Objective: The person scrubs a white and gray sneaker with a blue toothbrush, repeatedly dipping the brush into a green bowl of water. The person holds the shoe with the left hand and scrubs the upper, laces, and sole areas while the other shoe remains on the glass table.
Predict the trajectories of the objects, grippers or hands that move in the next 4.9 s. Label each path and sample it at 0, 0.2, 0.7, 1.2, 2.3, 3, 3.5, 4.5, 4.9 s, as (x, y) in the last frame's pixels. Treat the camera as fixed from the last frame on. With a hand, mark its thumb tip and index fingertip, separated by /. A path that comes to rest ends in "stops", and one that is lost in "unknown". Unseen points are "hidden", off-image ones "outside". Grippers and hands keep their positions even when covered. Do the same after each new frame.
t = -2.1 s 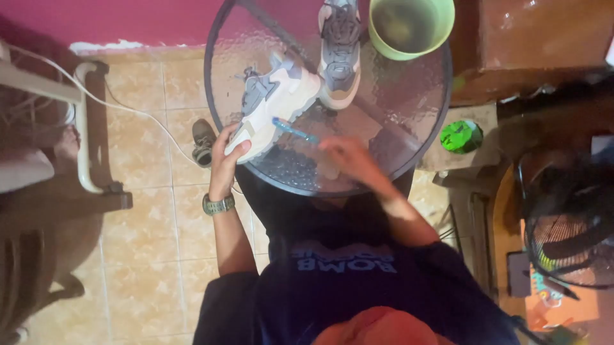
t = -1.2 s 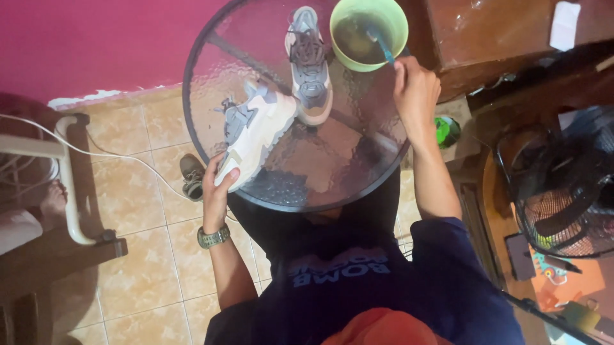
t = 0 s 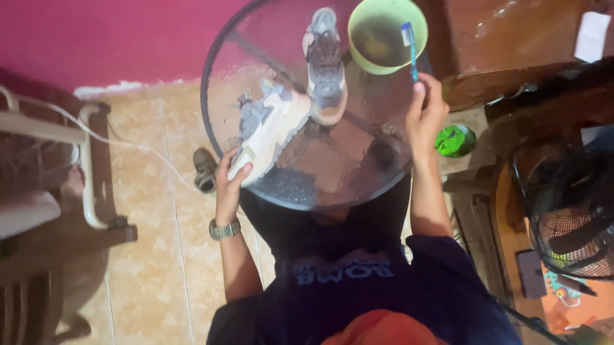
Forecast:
blue toothbrush: (413, 56) (312, 112) (292, 141) (293, 148) (272, 184) (289, 152) (297, 134) (313, 108) (314, 112)
right hand: (416, 84)/(416, 72) (330, 138)/(331, 128) (316, 157)/(311, 151) (310, 167)/(307, 157) (292, 196)/(291, 193) (305, 169)/(311, 179) (316, 152)/(314, 149) (326, 135)/(326, 136) (330, 136)/(334, 132)

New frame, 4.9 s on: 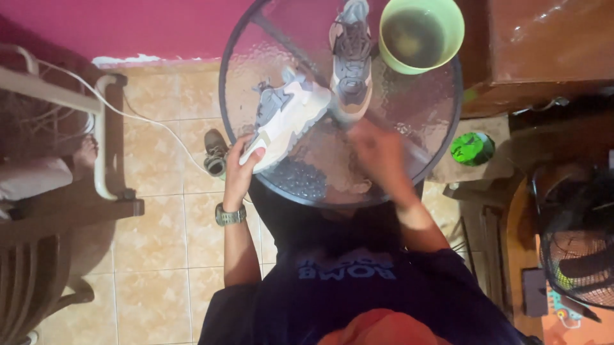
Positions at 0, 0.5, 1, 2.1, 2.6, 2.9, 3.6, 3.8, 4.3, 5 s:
blue toothbrush: (336, 110) (430, 50) (446, 61) (452, 64) (322, 136) (317, 146) (282, 168) (284, 160) (287, 157) (277, 177)
left hand: (264, 147)/(257, 133) (262, 149)/(260, 136) (262, 143)/(262, 135) (263, 148)/(260, 136) (263, 145)/(259, 134) (262, 145)/(257, 134) (259, 144)/(257, 136) (257, 142)/(256, 134) (253, 138)/(257, 134) (250, 138)/(253, 144)
right hand: (349, 137)/(354, 133) (451, 54)/(439, 53) (451, 90)/(450, 78) (457, 90)/(455, 80) (338, 150)/(334, 138) (324, 165)/(327, 167) (312, 186)/(301, 178) (313, 181)/(306, 177) (310, 180)/(301, 169) (304, 191)/(295, 183)

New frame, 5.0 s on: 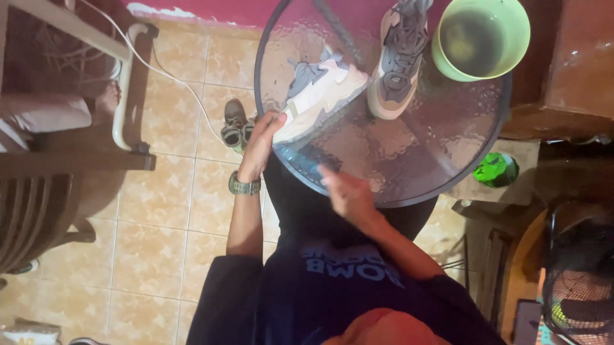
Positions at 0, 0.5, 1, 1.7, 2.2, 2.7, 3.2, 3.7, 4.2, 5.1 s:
white and gray sneaker: (317, 99) (319, 104) (321, 106) (319, 105) (322, 107) (324, 107) (324, 109) (324, 111) (323, 118) (315, 108)
blue toothbrush: (302, 161) (342, 122) (337, 113) (359, 97) (355, 119) (356, 114) (361, 97) (378, 103) (369, 100) (320, 139)
left hand: (283, 116)/(284, 123) (291, 126)/(290, 121) (300, 139)/(291, 120) (293, 131)/(288, 121) (302, 136)/(293, 119) (304, 140)/(296, 122) (306, 145)/(295, 123) (301, 145)/(291, 121) (300, 159)/(288, 127) (288, 138)/(281, 118)
right hand: (326, 180)/(320, 170) (357, 148)/(354, 144) (354, 141)/(350, 130) (372, 129)/(371, 115) (369, 154)/(366, 145) (366, 148)/(365, 136) (369, 123)/(368, 113) (386, 132)/(387, 118) (380, 124)/(379, 112) (336, 168)/(334, 154)

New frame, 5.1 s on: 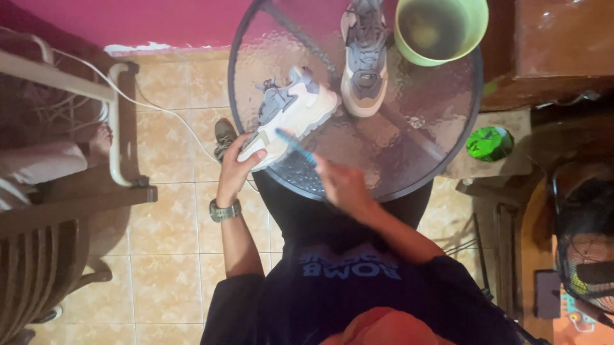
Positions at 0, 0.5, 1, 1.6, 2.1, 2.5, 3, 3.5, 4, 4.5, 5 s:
blue toothbrush: (299, 149) (287, 155) (275, 165) (290, 156) (283, 163) (310, 136) (292, 154) (291, 151) (302, 135) (319, 126) (303, 139)
left hand: (267, 153)/(258, 135) (279, 172)/(261, 139) (283, 170)/(238, 130) (280, 170)/(239, 129) (285, 172)/(256, 139) (276, 161)/(255, 136) (279, 164)/(257, 134) (281, 169)/(253, 133) (276, 160)/(251, 135) (266, 151)/(255, 141) (276, 157)/(259, 146)
right hand: (320, 173)/(314, 160) (313, 167)/(306, 160) (304, 177)/(290, 166) (312, 173)/(310, 168) (310, 176)/(304, 170) (331, 155)/(335, 161) (317, 174)/(319, 174) (315, 170)/(310, 162) (316, 156)/(316, 154) (332, 145)/(330, 140) (326, 161)/(322, 157)

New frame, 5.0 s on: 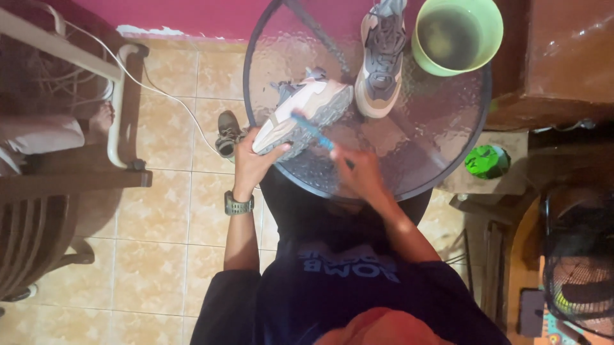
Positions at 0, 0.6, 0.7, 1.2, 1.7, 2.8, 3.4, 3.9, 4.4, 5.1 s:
white and gray sneaker: (301, 115) (305, 125) (308, 125) (307, 122) (303, 127) (285, 113) (309, 131) (305, 120) (301, 115) (305, 114)
blue toothbrush: (317, 133) (321, 132) (333, 118) (328, 110) (383, 94) (349, 120) (365, 124) (353, 118) (350, 94) (351, 94)
left hand: (290, 147)/(274, 135) (281, 140)/(274, 139) (279, 137)/(276, 140) (277, 135)/(275, 142) (280, 142)/(272, 134) (243, 108)/(256, 107) (260, 124)/(280, 134) (252, 127)/(273, 146) (235, 123)/(275, 138) (263, 132)/(274, 139)
right hand: (337, 157)/(334, 153) (341, 155)/(338, 151) (347, 144)/(345, 130) (343, 138)/(339, 121) (393, 121)/(391, 102) (362, 141)/(356, 126) (365, 148)/(367, 128) (357, 140)/(360, 122) (356, 120)/(354, 100) (359, 123)/(358, 102)

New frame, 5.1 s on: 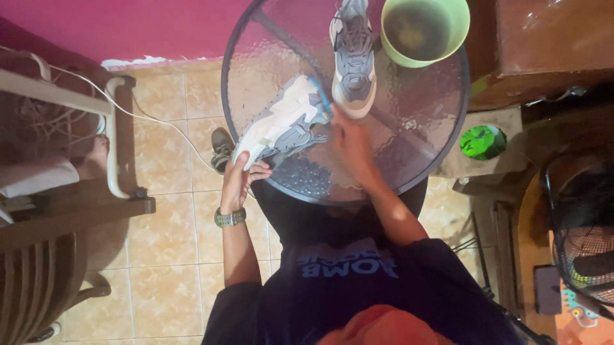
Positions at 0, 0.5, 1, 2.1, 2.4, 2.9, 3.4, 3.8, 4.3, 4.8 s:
blue toothbrush: (323, 99) (313, 105) (271, 143) (256, 166) (285, 131) (284, 132) (296, 120) (327, 88) (312, 95) (315, 104)
left hand: (242, 149)/(256, 153) (241, 147)/(253, 151) (242, 146)/(255, 154) (268, 158)/(258, 149) (256, 153)/(257, 151) (253, 151)/(257, 153) stops
right hand: (336, 126)/(331, 106) (326, 129)/(320, 111) (300, 162)/(288, 149) (282, 179)/(269, 171) (309, 156)/(298, 146) (309, 153)/(294, 136) (313, 140)/(300, 123) (339, 108)/(335, 92) (327, 116)/(322, 106) (332, 128)/(328, 121)

